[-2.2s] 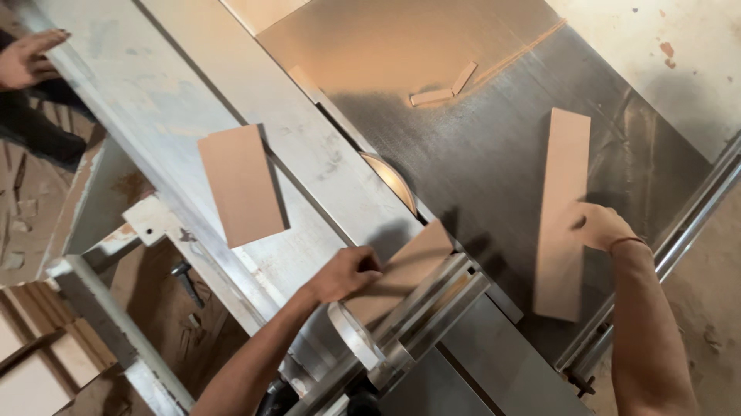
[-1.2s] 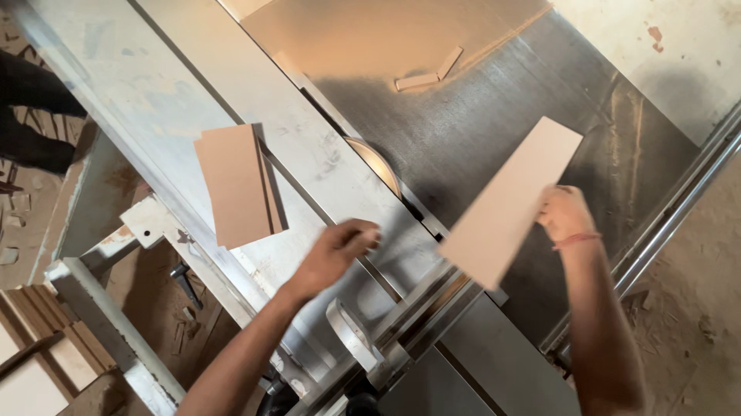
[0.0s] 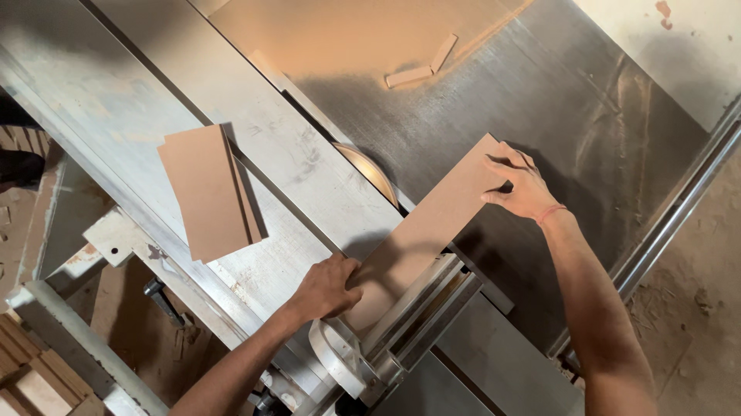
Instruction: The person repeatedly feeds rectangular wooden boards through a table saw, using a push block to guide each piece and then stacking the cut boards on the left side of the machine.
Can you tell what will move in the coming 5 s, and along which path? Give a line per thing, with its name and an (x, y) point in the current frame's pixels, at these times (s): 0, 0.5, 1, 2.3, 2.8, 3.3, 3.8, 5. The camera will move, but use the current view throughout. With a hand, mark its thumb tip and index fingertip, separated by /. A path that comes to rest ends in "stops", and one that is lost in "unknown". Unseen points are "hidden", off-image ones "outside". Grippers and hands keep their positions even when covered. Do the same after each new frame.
medium-length MDF board: (426, 231) (429, 235) (463, 178) (492, 180) (398, 246) (382, 275) (384, 276) (366, 283)
short MDF piece: hidden hidden (383, 266) (202, 193) stops
sliding saw table with aluminium fence: (424, 310) (426, 306) (423, 299) (418, 310) (418, 310) (418, 310) (416, 302) (401, 320)
left hand: (357, 291)/(352, 269) (354, 290)/(354, 276) (354, 284)/(351, 264) (183, 218)/(171, 209) (346, 267)/(346, 248) (350, 285)/(355, 266) stops
right hand: (486, 199)/(484, 161) (485, 194)/(483, 157) (487, 184)/(500, 137) (543, 166)/(549, 156) (475, 216)/(468, 203) (502, 299)/(493, 300) (381, 325)/(388, 317) (370, 336)/(373, 326)

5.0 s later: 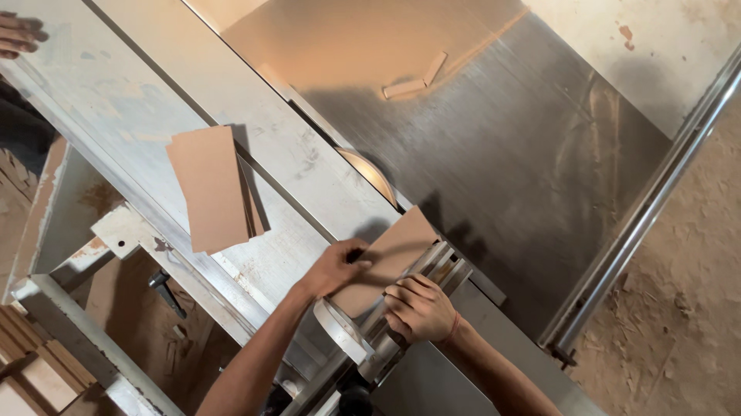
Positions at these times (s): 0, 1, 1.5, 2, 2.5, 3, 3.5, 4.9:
medium-length MDF board: (384, 261) (229, 187) stops
long MDF strip: outside outside outside outside (319, 326) (330, 325) (332, 330) (554, 239)
metal flip stop with loop handle: (344, 332) (382, 296) (390, 290) (369, 337) (355, 338) (355, 323) (356, 315) (356, 328)
sliding saw table with aluminium fence: (417, 298) (420, 308) (420, 308) (420, 308) (420, 308) (436, 295) (433, 291) (428, 297)
left hand: (370, 266)/(370, 255) (110, 291)/(67, 279) (131, 410)/(82, 371) (262, 356)/(243, 329) (275, 370)/(260, 357) (279, 363)/(266, 351) (287, 359)/(270, 362) (460, 369)/(457, 321)
right hand: (388, 312)/(391, 302) (418, 285)/(414, 267) (390, 312)/(403, 262) (388, 403)/(392, 343) (366, 397)/(361, 329) (386, 283)/(401, 277) (380, 290)/(396, 280) (516, 300)/(515, 285)

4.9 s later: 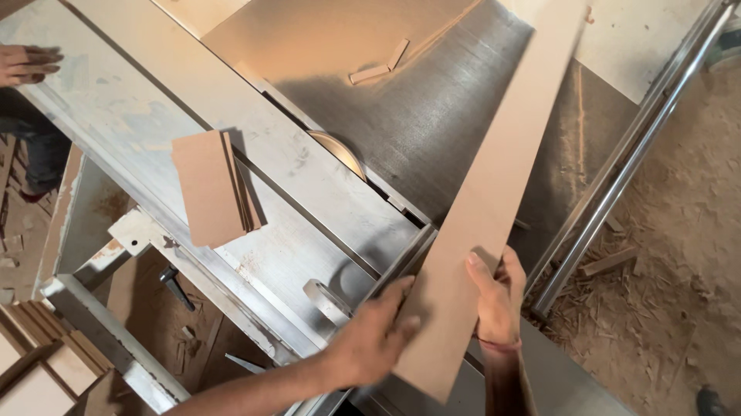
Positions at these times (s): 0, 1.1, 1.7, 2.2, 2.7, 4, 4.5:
long MDF strip: (498, 191) (451, 130) (459, 121) (490, 90) (525, 82) (446, 129) (440, 132)
short MDF piece: hidden hidden hidden (378, 237) (374, 238) (202, 174) (202, 174)
metal flip stop with loop handle: (329, 303) (329, 303) (343, 306) (341, 304) (344, 307) (328, 307) (328, 307)
sliding saw table with aluminium fence: (399, 275) (399, 275) (415, 266) (412, 260) (413, 264) (407, 266) (407, 266)
left hand: (418, 317)/(415, 276) (351, 260)/(345, 249) (352, 257)/(344, 255) (351, 254)/(343, 254) (352, 250)/(347, 241) (339, 249)/(343, 233) (334, 255)/(338, 248)
right hand: (473, 255)/(474, 243) (461, 156)/(476, 118) (458, 150)/(472, 110) (461, 145)/(476, 106) (501, 136)/(525, 134) (488, 118)/(495, 112) (454, 154)/(467, 115)

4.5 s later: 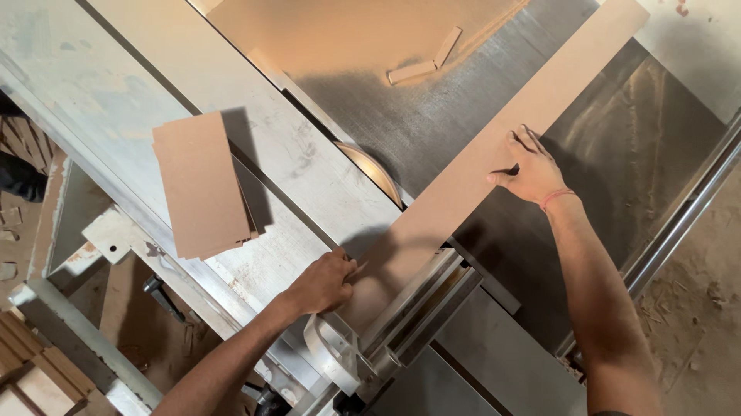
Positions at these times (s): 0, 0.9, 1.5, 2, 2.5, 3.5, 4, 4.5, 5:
long MDF strip: (486, 168) (538, 104) (567, 147) (561, 142) (461, 193) (455, 192) (501, 143) (552, 184) (565, 174)
short MDF piece: hidden (385, 263) (388, 261) (202, 182) (197, 188) (197, 188) (197, 188) (197, 188) hidden
short MDF piece: hidden hidden hidden hidden hidden hidden (384, 272) (377, 273) (200, 186)
left hand: (344, 286)/(350, 275) (353, 282)/(352, 281) (348, 275)/(350, 250) (173, 206)/(150, 189) (355, 267)/(358, 247) (350, 290)/(347, 265) (362, 289)/(352, 268) (357, 283)/(352, 264) (182, 216)/(172, 196)
right hand: (491, 177)/(512, 132) (511, 164)/(523, 120) (537, 177)/(580, 175) (569, 173)/(562, 172) (541, 178)/(536, 179) (482, 178)/(502, 136) (489, 171)/(512, 131) (537, 189)/(560, 167) (558, 165)/(579, 161)

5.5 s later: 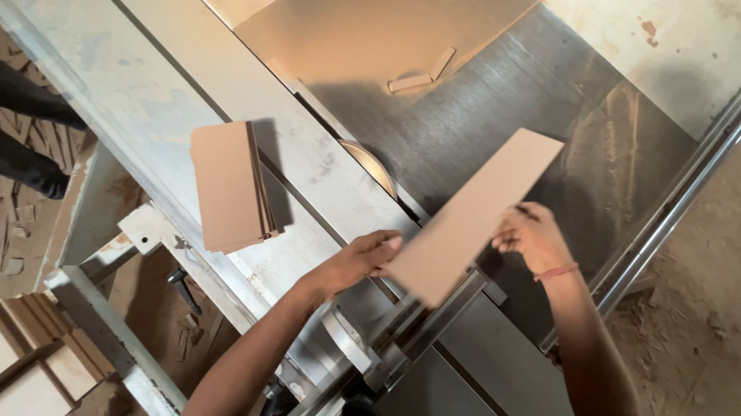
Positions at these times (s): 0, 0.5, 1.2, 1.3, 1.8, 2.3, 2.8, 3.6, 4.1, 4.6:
long MDF strip: (475, 217) (432, 231) (428, 229) (430, 229) (469, 179) (523, 216) (522, 223) (481, 186) (405, 250) (394, 266)
short MDF piece: hidden hidden hidden hidden (395, 266) (390, 263) (289, 189) (218, 184) stops
sliding saw table with aluminium fence: (431, 314) (431, 314) (434, 302) (433, 299) (431, 295) (427, 294) (423, 302) stops
left hand: (395, 247)/(395, 232) (365, 272)/(366, 262) (371, 287)/(361, 276) (371, 285)/(361, 278) (373, 285)/(360, 285) (366, 271)/(359, 265) (260, 215)/(255, 195) (294, 242)/(300, 232) (365, 258)/(367, 242) (365, 278)/(365, 257)
right hand: (509, 208)/(504, 210) (495, 176)/(516, 147) (490, 196)/(496, 162) (489, 195)/(494, 160) (491, 189)/(500, 152) (544, 218)/(549, 176) (512, 187)/(557, 176) (515, 167)/(530, 156) (480, 211)/(475, 204) (489, 298)/(483, 295)

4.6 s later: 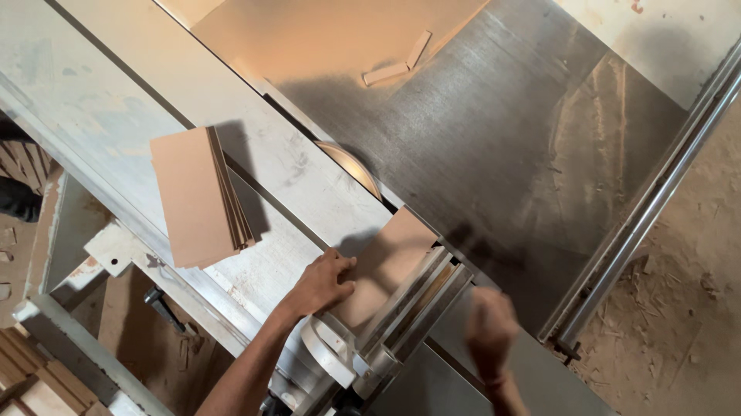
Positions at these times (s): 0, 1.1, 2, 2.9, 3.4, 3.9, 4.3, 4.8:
long MDF strip: (380, 268) (377, 268) (181, 199) (176, 212) (176, 212) hidden hidden hidden
thin MDF offcut: hidden hidden (395, 251) (409, 238) (414, 236) (561, 249) hidden hidden
metal flip stop with loop handle: (330, 351) (337, 350) (314, 372) (307, 374) (307, 374) (307, 374) (307, 374) (316, 344)
sliding saw table with aluminium fence: (417, 303) (413, 297) (402, 326) (393, 324) stops
left hand: (350, 284)/(350, 261) (350, 280)/(347, 271) (154, 223)/(145, 208) (155, 330)/(149, 321) (134, 381)/(128, 372) outside/(89, 407) outside outside
right hand: (479, 296)/(472, 293) (370, 315)/(386, 314) (364, 333)/(366, 329) (412, 250)/(428, 242) (412, 245)/(414, 233) (552, 259)/(540, 251) (393, 302)/(405, 269) (364, 305)/(376, 266)

